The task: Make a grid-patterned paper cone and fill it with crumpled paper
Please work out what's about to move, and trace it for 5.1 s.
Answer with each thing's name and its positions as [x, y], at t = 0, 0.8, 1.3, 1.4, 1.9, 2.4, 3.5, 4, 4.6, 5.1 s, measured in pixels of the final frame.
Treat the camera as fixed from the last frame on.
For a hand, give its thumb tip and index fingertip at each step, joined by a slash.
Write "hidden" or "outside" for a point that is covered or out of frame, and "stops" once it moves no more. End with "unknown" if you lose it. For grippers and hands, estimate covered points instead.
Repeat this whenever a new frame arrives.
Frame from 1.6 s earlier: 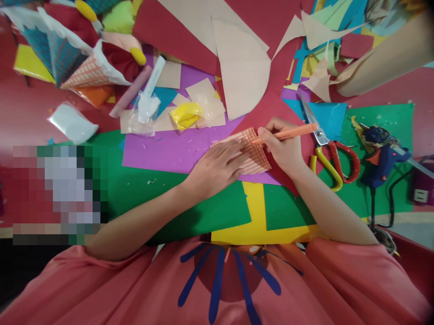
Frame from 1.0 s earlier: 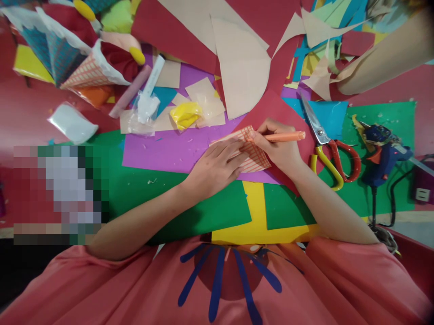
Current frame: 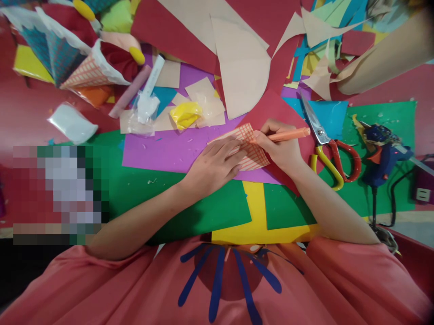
orange grid-patterned paper cone: [247, 147] [248, 147] [245, 142] [245, 142] [245, 143] [245, 141] [244, 140] [244, 140] [246, 141] [255, 160]
orange marker pen: [281, 136] [286, 133] [282, 137] [280, 137] [281, 136] [293, 132] [282, 136] [279, 136] [299, 125] [290, 136]
left hand: [237, 164]/[245, 152] [237, 163]/[246, 153] [233, 162]/[247, 151] [233, 161]/[247, 151] [233, 161]/[247, 152] [236, 162]/[247, 154] [236, 163]/[250, 157] [237, 164]/[247, 158] [238, 165]/[251, 159] [243, 175]/[253, 164]
right hand: [254, 132]/[266, 143] [257, 135]/[271, 144] [253, 132]/[267, 143] [253, 132]/[266, 143] [253, 136]/[268, 144] [263, 131]/[275, 143] [259, 139]/[273, 146] [259, 143]/[271, 149] [273, 116]/[273, 142] [261, 126]/[266, 140]

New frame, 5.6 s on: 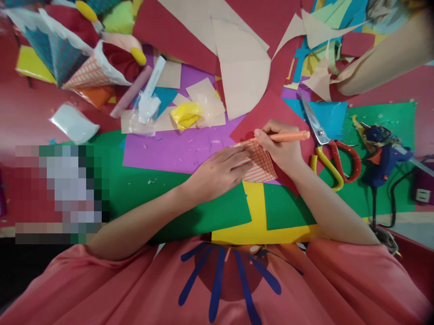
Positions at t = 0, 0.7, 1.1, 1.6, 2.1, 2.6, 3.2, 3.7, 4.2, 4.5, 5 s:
orange grid-patterned paper cone: [255, 160] [255, 160] [255, 159] [251, 152] [251, 152] [251, 152] [247, 144] [247, 144] [248, 144] [245, 140] [244, 140]
orange marker pen: [281, 137] [281, 137] [289, 133] [280, 137] [279, 137] [281, 137] [281, 137] [281, 137] [290, 133] [284, 136] [282, 137]
left hand: [242, 174]/[252, 164] [243, 173]/[252, 164] [243, 172]/[251, 163] [237, 167]/[250, 157] [237, 167]/[249, 157] [238, 167]/[251, 158] [234, 163]/[248, 154] stops
right hand: [255, 130]/[267, 144] [255, 131]/[267, 144] [262, 129]/[273, 144] [253, 131]/[258, 141] [254, 132]/[261, 143] [257, 136]/[269, 145] [255, 131]/[261, 142] [255, 134]/[266, 146] [265, 129]/[275, 144] [257, 132]/[267, 144] [256, 134]/[269, 145]

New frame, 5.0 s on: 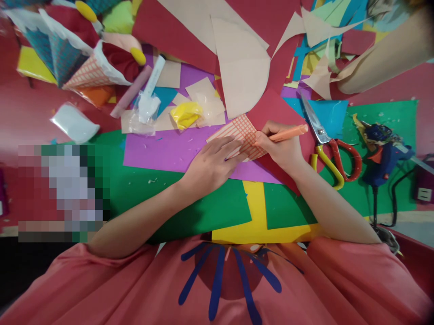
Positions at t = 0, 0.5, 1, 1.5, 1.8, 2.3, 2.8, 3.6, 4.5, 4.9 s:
orange grid-patterned paper cone: [244, 139] [244, 139] [244, 139] [246, 140] [257, 159] [258, 161] [258, 161] [253, 149] stops
orange marker pen: [281, 135] [281, 134] [279, 134] [301, 126] [290, 134] [283, 134] [283, 133] [290, 133] [278, 136] [280, 136]
left hand: [236, 161]/[248, 155] [236, 162]/[247, 155] [237, 161]/[245, 156] [237, 161]/[247, 156] [244, 176]/[257, 171] [245, 179]/[258, 174] [245, 180]/[259, 175] [241, 172]/[253, 162] stops
right hand: [256, 133]/[269, 144] [260, 137]/[272, 145] [260, 141]/[272, 148] [274, 115]/[270, 140] [260, 125]/[262, 138] [257, 130]/[268, 144] [257, 131]/[268, 144] [261, 125]/[260, 135] [252, 133]/[257, 143] [256, 136]/[263, 145]

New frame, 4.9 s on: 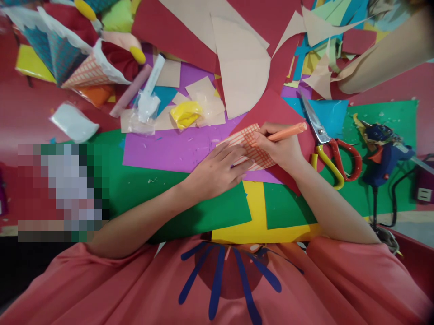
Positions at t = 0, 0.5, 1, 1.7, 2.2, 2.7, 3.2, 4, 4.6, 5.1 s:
orange grid-patterned paper cone: [253, 149] [252, 148] [245, 138] [245, 138] [245, 138] [246, 138] [256, 158] stops
orange marker pen: [280, 135] [280, 132] [281, 134] [281, 134] [278, 133] [289, 129] [288, 138] [280, 137] stops
left hand: [242, 172]/[254, 162] [242, 172]/[254, 162] [238, 165]/[249, 155] [239, 166]/[249, 156] [240, 166]/[247, 157] [239, 166]/[247, 157] [245, 184]/[257, 173] stops
right hand: [256, 135]/[263, 145] [259, 137]/[270, 146] [254, 131]/[256, 142] [258, 137]/[266, 147] [258, 140]/[272, 148] [262, 135]/[273, 149] [263, 128]/[257, 128] [256, 134]/[261, 143] [254, 129]/[264, 144] [255, 136]/[270, 147]

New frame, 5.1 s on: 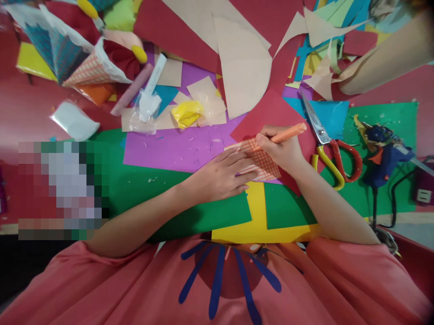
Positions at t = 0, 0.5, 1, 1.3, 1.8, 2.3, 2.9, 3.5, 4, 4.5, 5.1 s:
orange grid-patterned paper cone: [256, 160] [253, 148] [253, 148] [253, 148] [250, 140] [250, 140] [246, 133] [246, 133] [246, 134] [246, 134] [251, 139]
orange marker pen: [282, 135] [282, 136] [281, 136] [283, 135] [282, 136] [283, 135] [284, 135] [284, 134] [284, 135] [284, 133] [303, 134]
left hand: [245, 184]/[258, 173] [243, 174]/[253, 163] [244, 174]/[251, 164] [243, 174]/[253, 163] [242, 170]/[251, 157] [243, 170]/[251, 158] [241, 168]/[249, 154] [241, 168]/[248, 155] [241, 167]/[249, 155] [241, 167]/[248, 155] [242, 172]/[252, 159]
right hand: [256, 136]/[271, 147] [254, 131]/[258, 141] [256, 133]/[264, 144] [258, 135]/[268, 145] [257, 130]/[261, 143] [259, 135]/[272, 145] [258, 129]/[262, 143] [259, 135]/[272, 145] [259, 133]/[271, 145] [261, 138]/[272, 147] [279, 118]/[271, 139]

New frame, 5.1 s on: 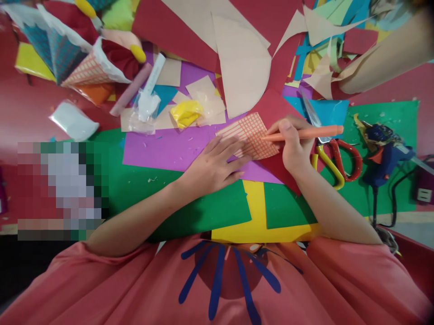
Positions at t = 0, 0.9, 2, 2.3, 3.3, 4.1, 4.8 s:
orange grid-patterned paper cone: [251, 138] [258, 155] [257, 156] [257, 156] [254, 145] [250, 136] [250, 135]
orange marker pen: [302, 134] [281, 134] stops
left hand: [241, 172]/[252, 159] [246, 185]/[257, 170] [247, 186]/[258, 170] [247, 185]/[258, 170] [244, 175]/[252, 162] [241, 170]/[248, 155] [242, 170]/[246, 155]
right hand: [278, 117]/[271, 139] [255, 126]/[257, 138] [257, 129]/[268, 143] [257, 133]/[271, 144] [256, 131]/[264, 144] [255, 127]/[262, 143] [257, 129]/[269, 143]

